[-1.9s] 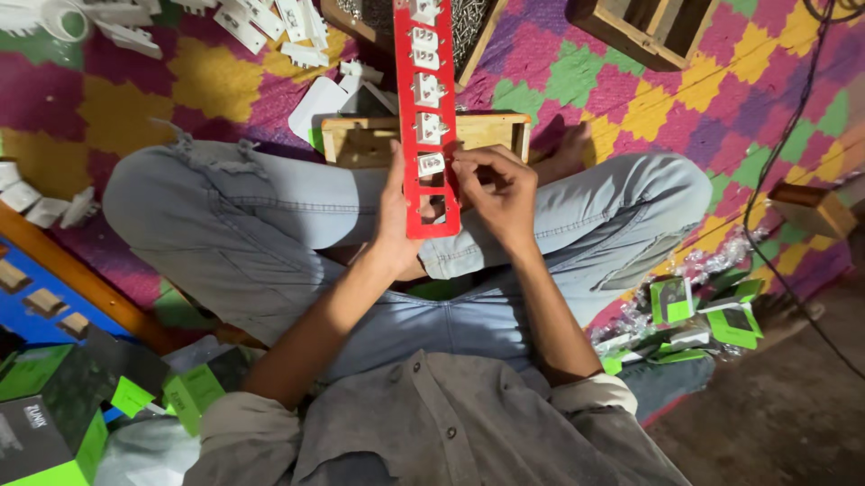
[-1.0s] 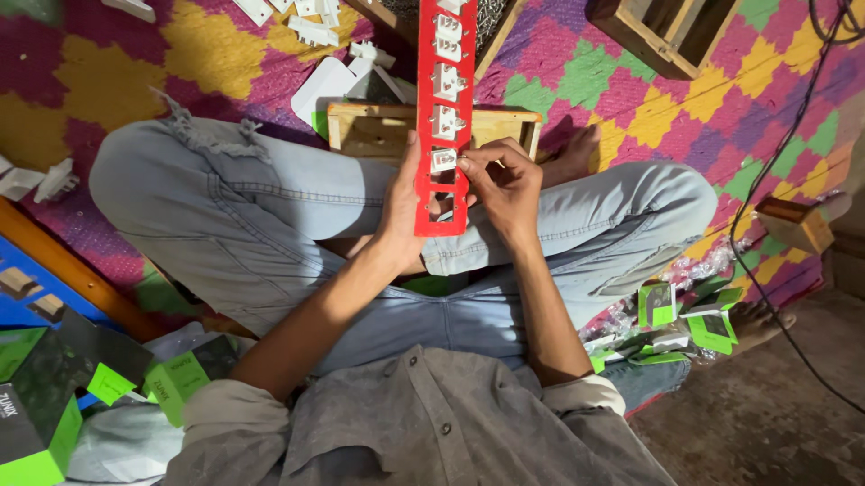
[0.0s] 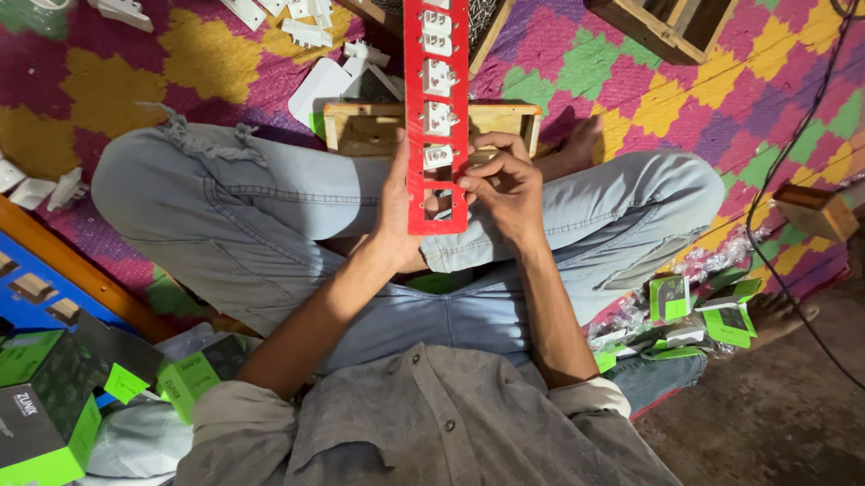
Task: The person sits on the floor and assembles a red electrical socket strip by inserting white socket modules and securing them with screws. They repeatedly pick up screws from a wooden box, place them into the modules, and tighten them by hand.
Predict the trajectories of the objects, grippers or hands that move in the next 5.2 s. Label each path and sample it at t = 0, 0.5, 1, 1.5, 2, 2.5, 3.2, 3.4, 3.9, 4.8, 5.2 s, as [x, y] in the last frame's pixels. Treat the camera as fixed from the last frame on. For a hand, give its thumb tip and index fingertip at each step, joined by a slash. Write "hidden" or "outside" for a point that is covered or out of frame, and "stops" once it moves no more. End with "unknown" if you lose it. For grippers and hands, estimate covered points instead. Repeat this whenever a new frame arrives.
red socket strip with white modules: [437, 103] [442, 113] [449, 99] [501, 134] [466, 165] [324, 139] [298, 97] [300, 96] [308, 95] [348, 128] [373, 143]
left hand: [395, 137]/[452, 140] [400, 141]/[458, 147] [451, 182]/[437, 149] [480, 216]/[455, 185] [477, 235]/[456, 183] [379, 190]/[341, 160] [362, 173]/[319, 140] [362, 172]/[319, 137] [369, 172]/[328, 136] [393, 188]/[359, 161] [410, 197]/[378, 174]
right hand: [459, 177]/[465, 168] [465, 186]/[469, 161] [469, 245]/[478, 174] [482, 243]/[497, 191] [478, 255]/[489, 205] [486, 110]/[487, 97] [463, 40]/[459, 32] [461, 43]/[464, 36] [468, 33]/[469, 26] [468, 154]/[460, 156] [431, 213]/[436, 210]

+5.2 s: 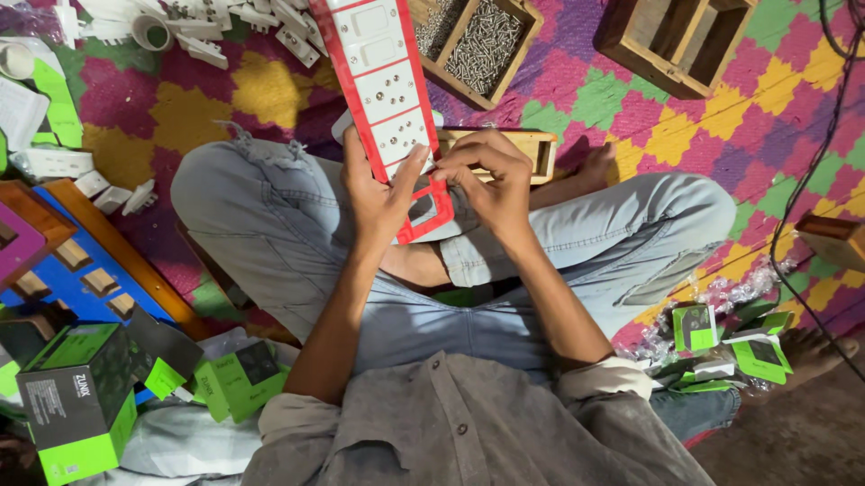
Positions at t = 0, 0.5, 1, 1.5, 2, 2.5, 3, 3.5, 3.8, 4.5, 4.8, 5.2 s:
red socket strip with white modules: [385, 92] [413, 96] [402, 99] [449, 152] [477, 276] [372, 150] [363, 164] [358, 149] [426, 191] [449, 217] stops
left hand: [420, 149]/[389, 124] [438, 164]/[404, 139] [432, 167]/[403, 137] [504, 283]/[530, 219] [521, 324]/[544, 290] [377, 202]/[391, 126] [303, 145]/[368, 113] [301, 127]/[364, 104] [382, 151]/[446, 163] [414, 178]/[466, 189] stops
right hand: [440, 166]/[445, 161] [440, 177]/[456, 163] [450, 177]/[445, 176] [548, 205]/[524, 209] [568, 280]/[548, 289] [566, 143]/[544, 139] [430, 35]/[431, 25] [437, 32]/[440, 32] [480, 148]/[480, 141] [475, 188]/[477, 173] stops

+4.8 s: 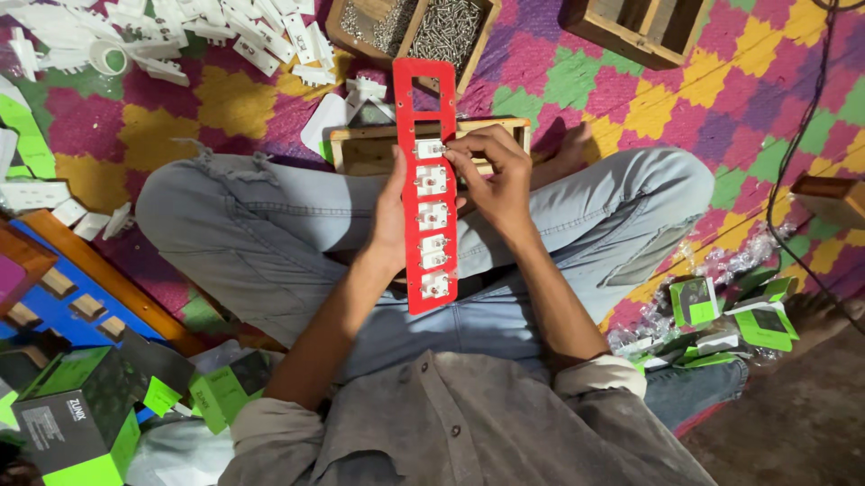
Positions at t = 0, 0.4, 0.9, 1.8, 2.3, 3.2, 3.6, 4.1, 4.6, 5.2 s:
red socket strip with white modules: [428, 186] [431, 185] [430, 189] [427, 189] [429, 193] [442, 197] [443, 200] [451, 206] stops
left hand: [389, 149]/[443, 157] [390, 149]/[446, 157] [387, 155]/[445, 160] [381, 156]/[444, 160] [385, 161]/[444, 164] [412, 172]/[453, 174] [410, 170]/[455, 176] [417, 173]/[463, 178] stops
right hand: [452, 153]/[455, 142] [455, 151]/[458, 142] [453, 157]/[458, 147] [451, 180]/[456, 152] [455, 181]/[453, 154] [468, 173]/[470, 159] [469, 174]/[472, 163] [473, 173]/[479, 167] [470, 180]/[472, 168] [472, 182]/[475, 168]

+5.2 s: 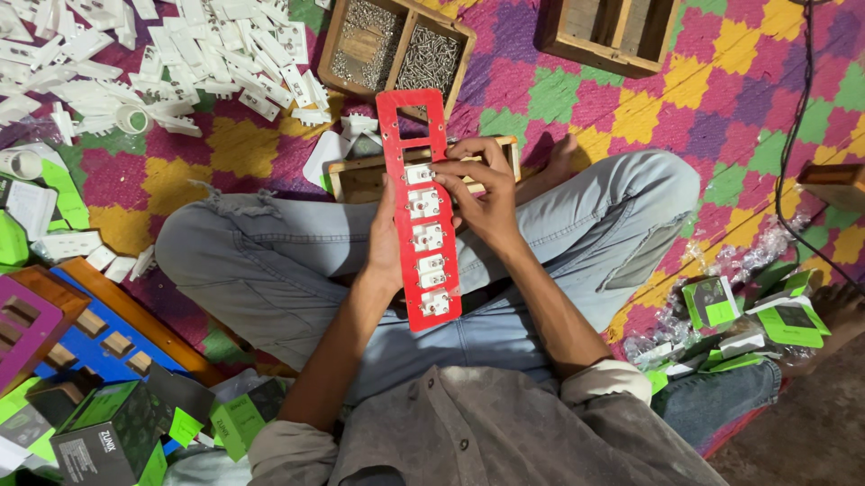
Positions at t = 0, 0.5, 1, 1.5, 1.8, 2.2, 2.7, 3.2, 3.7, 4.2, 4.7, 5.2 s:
red socket strip with white modules: [422, 209] [429, 215] [429, 217] [431, 219] [433, 219] [430, 219] [434, 221] [437, 223] [437, 223] [436, 220] [435, 218] [431, 210]
left hand: [380, 177]/[434, 180] [389, 182]/[439, 183] [391, 187]/[440, 187] [392, 188]/[445, 189] [394, 189]/[445, 194] [392, 189]/[442, 189] [396, 191]/[445, 195] [402, 190]/[451, 193] [402, 192]/[449, 193] [399, 187]/[447, 188] [399, 185]/[444, 189] [397, 175]/[444, 181]
right hand: [438, 178]/[438, 163] [447, 181]/[453, 172] [450, 187]/[455, 175] [450, 191]/[454, 176] [452, 187]/[456, 177] [452, 189]/[449, 177] [456, 190]/[457, 180] [454, 190]/[459, 177] [458, 189]/[467, 180] [450, 187]/[461, 167] [455, 181]/[453, 173] [449, 174]/[451, 164]

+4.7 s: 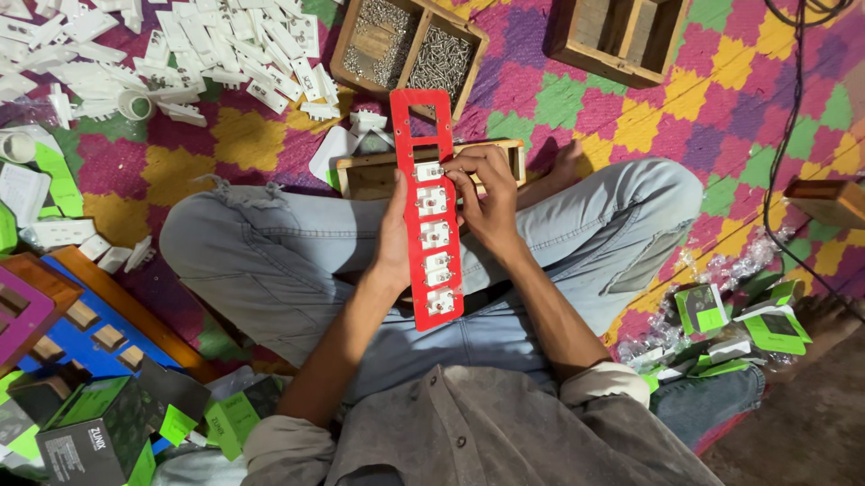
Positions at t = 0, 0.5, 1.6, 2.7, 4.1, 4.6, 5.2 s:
red socket strip with white modules: [430, 209] [426, 201] [413, 190] [403, 181] [342, 153] [342, 148] [377, 161]
left hand: [393, 173]/[440, 180] [392, 162]/[440, 171] [376, 152]/[425, 155] [363, 145]/[412, 152] [289, 128]/[339, 109] [287, 123]/[343, 102] [331, 127]/[386, 118]
right hand: [452, 172]/[450, 162] [446, 164]/[449, 153] [428, 153]/[430, 140] [418, 143]/[419, 128] [375, 16]/[373, 17] [370, 21]/[367, 12] [436, 128]/[435, 118]

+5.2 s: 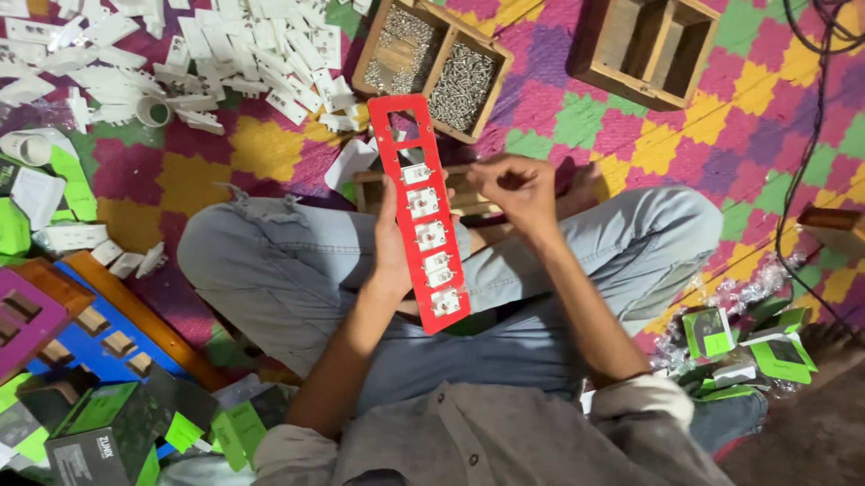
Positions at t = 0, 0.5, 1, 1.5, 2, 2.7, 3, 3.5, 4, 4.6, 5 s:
red socket strip with white modules: [422, 212] [432, 222] [436, 221] [437, 220] [426, 214] [424, 214] [424, 215] [424, 213] [541, 210] [470, 249] [473, 244]
left hand: [381, 180]/[430, 170] [394, 188]/[444, 197] [395, 184]/[448, 191] [394, 185]/[447, 190] [383, 183]/[438, 179] [383, 183]/[440, 180] [382, 184]/[439, 181] [380, 184]/[437, 182] [524, 258]/[505, 210] [504, 285]/[508, 207] [516, 268]/[506, 215]
right hand: [477, 180]/[477, 171] [457, 191]/[457, 176] [455, 188]/[455, 175] [452, 189]/[457, 179] [453, 200]/[456, 177] [449, 205]/[449, 185] [449, 203]/[452, 187] [449, 201]/[451, 183] [572, 173]/[550, 150] [639, 215]/[614, 204] [439, 175]/[434, 158]

